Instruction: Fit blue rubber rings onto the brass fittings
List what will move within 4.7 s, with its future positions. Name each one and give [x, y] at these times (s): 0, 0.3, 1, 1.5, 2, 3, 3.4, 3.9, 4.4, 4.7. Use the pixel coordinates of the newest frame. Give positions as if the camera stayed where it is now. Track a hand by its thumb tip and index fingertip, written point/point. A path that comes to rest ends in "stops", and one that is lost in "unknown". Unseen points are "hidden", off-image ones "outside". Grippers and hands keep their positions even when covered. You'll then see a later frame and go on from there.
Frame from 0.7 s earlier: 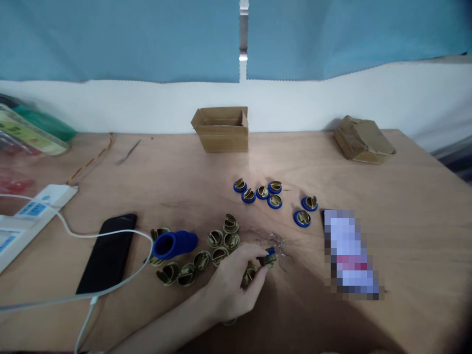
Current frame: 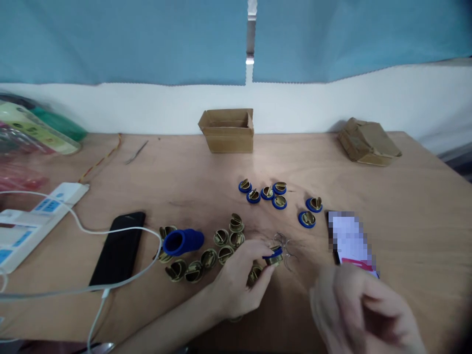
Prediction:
brass fitting with hinged flap: [275, 257] [271, 250] [270, 248] [270, 249] [266, 245] [274, 250] [268, 242] [266, 239] [266, 242] [270, 247]
blue rubber ring: [274, 254] [269, 247] [270, 245] [269, 245] [265, 241] [274, 250] [270, 250] [266, 246] [266, 240] [270, 245]
left hand: [266, 268]/[273, 256] [264, 260]/[269, 247] [263, 259]/[269, 246] [262, 259]/[267, 246] [260, 256]/[262, 240] [265, 257]/[273, 247] [253, 250]/[265, 249] [252, 245]/[259, 241] [257, 245]/[256, 239] [261, 252]/[260, 245]
right hand: [317, 307]/[312, 311] [287, 238]/[284, 250] [282, 242]/[284, 250] [281, 240]/[284, 245] [284, 231]/[284, 248] [280, 253]/[280, 249] [278, 255]/[275, 250] [280, 252]/[275, 242] [276, 255]/[275, 236] [276, 258]/[278, 241]

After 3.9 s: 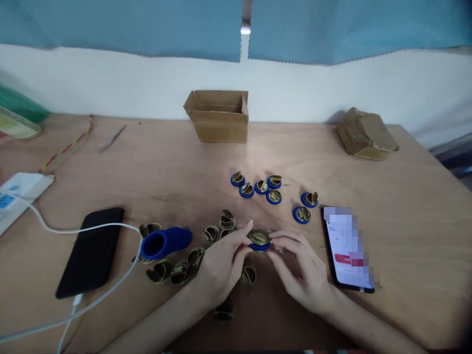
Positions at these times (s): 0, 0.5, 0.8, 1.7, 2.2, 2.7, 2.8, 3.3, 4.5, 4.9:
brass fitting with hinged flap: [259, 238] [259, 242] [264, 247] [264, 253] [262, 241] [262, 240] [261, 241] [259, 249] [262, 249] [261, 257]
blue rubber ring: [259, 246] [259, 240] [264, 245] [266, 257] [258, 259] [252, 259] [252, 261] [247, 260] [255, 265] [251, 273]
left hand: [244, 244]/[251, 241] [250, 245]/[248, 240] [254, 253]/[253, 246] [255, 262]/[259, 263] [247, 252]/[252, 253] [251, 250]/[255, 241] [253, 251]/[255, 235] [250, 250]/[259, 237] [260, 258]/[267, 241] [257, 261]/[270, 250]
right hand: [274, 253]/[269, 244] [270, 254]/[269, 236] [269, 258]/[272, 241] [272, 261]/[274, 254] [265, 261]/[268, 254] [273, 254]/[266, 253] [273, 255]/[267, 250] [269, 266]/[271, 259] [271, 253]/[274, 270] [270, 263]/[278, 280]

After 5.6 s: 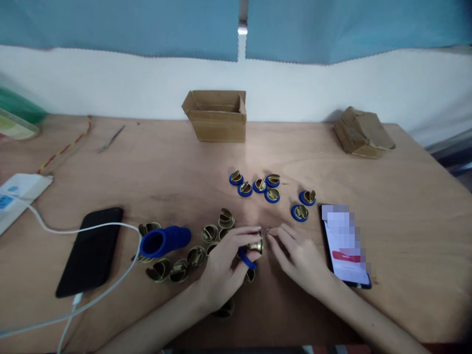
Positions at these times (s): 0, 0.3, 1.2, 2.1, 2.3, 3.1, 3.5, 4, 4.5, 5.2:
brass fitting with hinged flap: [256, 245] [260, 242] [243, 219] stops
blue rubber ring: [248, 261] [251, 259] [244, 226] [237, 233] [189, 245] [165, 243] [152, 241] stops
brass fitting with hinged flap: [299, 211] [299, 211] [299, 211] [299, 211] [299, 211] [299, 211] [299, 211] [301, 211] [275, 237] [260, 253]
blue rubber ring: [299, 214] [299, 214] [299, 214] [299, 214] [299, 214] [299, 214] [299, 214] [298, 214] [270, 236] [258, 248]
left hand: [255, 250]/[260, 242] [257, 251]/[261, 242] [242, 219]/[251, 219] [235, 227]/[240, 228] [186, 236]/[185, 229] unknown
right hand: [272, 238]/[268, 242] [271, 239]/[268, 245] [269, 245]/[266, 254] [269, 247]/[267, 256] [269, 247]/[266, 256] [268, 243]/[270, 257] [268, 242]/[270, 255] [303, 211]/[306, 207] [289, 243]/[285, 246] [272, 257]/[267, 245]

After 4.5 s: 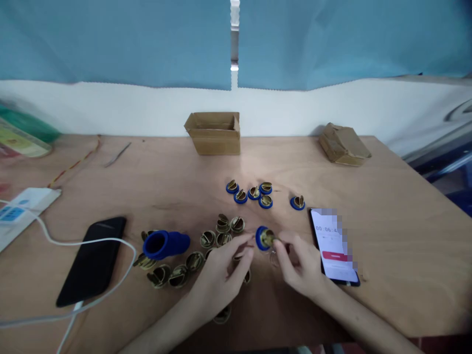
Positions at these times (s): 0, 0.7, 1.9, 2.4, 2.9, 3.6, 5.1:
brass fitting with hinged flap: [267, 238] [253, 252] [254, 254] [253, 255] [252, 257] [251, 250] [257, 254]
blue rubber ring: [263, 238] [252, 248] [254, 253] [253, 253] [253, 255] [251, 250] [257, 263]
left hand: [252, 254]/[260, 241] [251, 263]/[259, 240] [248, 262]/[258, 243] [248, 260]/[257, 242] [248, 262]/[258, 245] [249, 260]/[253, 244] [249, 265]/[250, 252]
right hand: [278, 241]/[275, 243] [264, 255]/[259, 243] [263, 256]/[258, 250] [262, 254]/[255, 250] [264, 255]/[253, 247] [262, 254]/[258, 244] [265, 269]/[264, 255]

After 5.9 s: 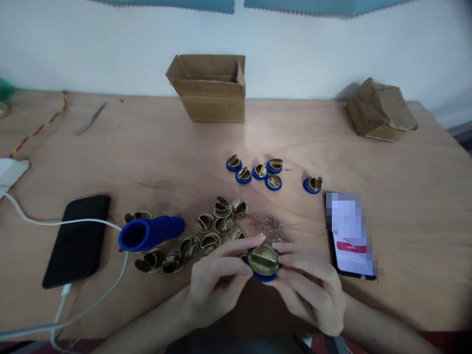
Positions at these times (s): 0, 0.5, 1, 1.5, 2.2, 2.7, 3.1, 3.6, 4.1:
brass fitting with hinged flap: [263, 260] [263, 259] [262, 247] [262, 248] [261, 246] [261, 245] [260, 246] [259, 246] [258, 239]
blue rubber ring: [264, 273] [264, 273] [262, 253] [262, 250] [262, 254] [262, 253] [260, 250] [261, 259] [259, 249]
left hand: [249, 266]/[252, 276] [248, 267]/[252, 273] [252, 254]/[251, 245] [252, 253]/[250, 246] [253, 253]/[250, 249] [254, 253]/[247, 250] [252, 250]/[245, 249] [246, 253]/[245, 256] [247, 249]/[247, 247]
right hand: [273, 274]/[275, 274] [274, 273]/[275, 272] [270, 259]/[270, 250] [270, 257]/[271, 248] [271, 256]/[271, 251] [270, 255]/[270, 249] [267, 258]/[271, 241] [266, 256]/[270, 255] [267, 254]/[270, 248]

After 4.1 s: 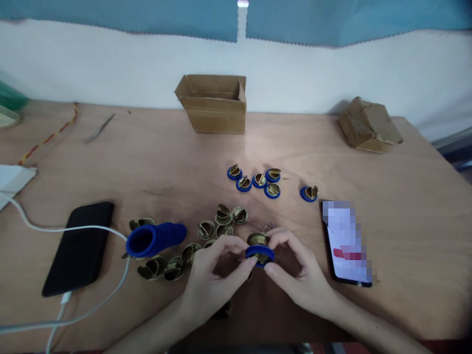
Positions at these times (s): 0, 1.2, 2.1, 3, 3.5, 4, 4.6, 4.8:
brass fitting with hinged flap: [258, 245] [254, 242] [257, 255] [260, 265] [258, 261] [251, 262] [253, 258] [254, 254]
blue rubber ring: [260, 255] [242, 231] [256, 239] stops
left hand: [248, 255]/[248, 253] [233, 228]/[231, 223] [260, 267]/[261, 243] [259, 271]/[265, 257] [258, 268]/[260, 252] [251, 260]/[261, 247] [253, 259]/[262, 240] [253, 259]/[262, 238]
right hand: [267, 260]/[270, 254] [265, 243]/[260, 240] [268, 252]/[270, 253] [265, 272]/[283, 282] [266, 263]/[279, 280] [272, 232]/[273, 242] [272, 234]/[273, 245] [271, 236]/[272, 248]

